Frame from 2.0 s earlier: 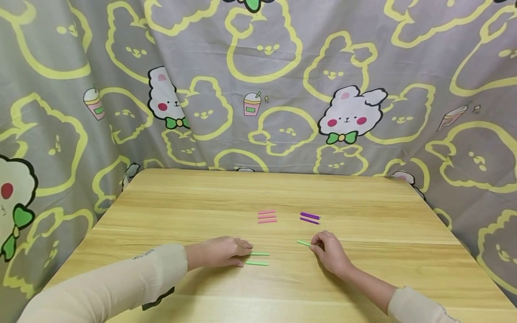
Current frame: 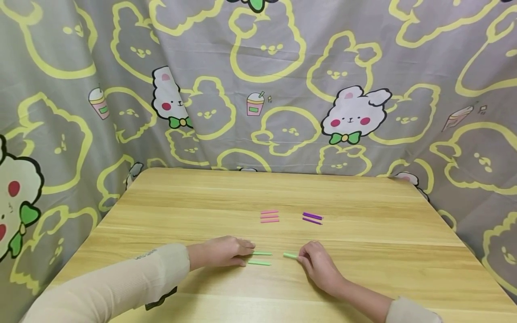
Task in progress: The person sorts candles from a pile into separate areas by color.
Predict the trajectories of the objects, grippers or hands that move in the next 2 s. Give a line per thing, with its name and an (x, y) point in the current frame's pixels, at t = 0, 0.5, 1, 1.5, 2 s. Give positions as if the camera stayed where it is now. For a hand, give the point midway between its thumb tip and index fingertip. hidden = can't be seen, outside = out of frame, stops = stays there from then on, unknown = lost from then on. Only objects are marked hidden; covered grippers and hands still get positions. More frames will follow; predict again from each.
green candle: (293, 257) (282, 261) (268, 267) (260, 272) (259, 273)
right hand: (300, 261) (288, 265) (274, 270) (264, 274) (264, 276)

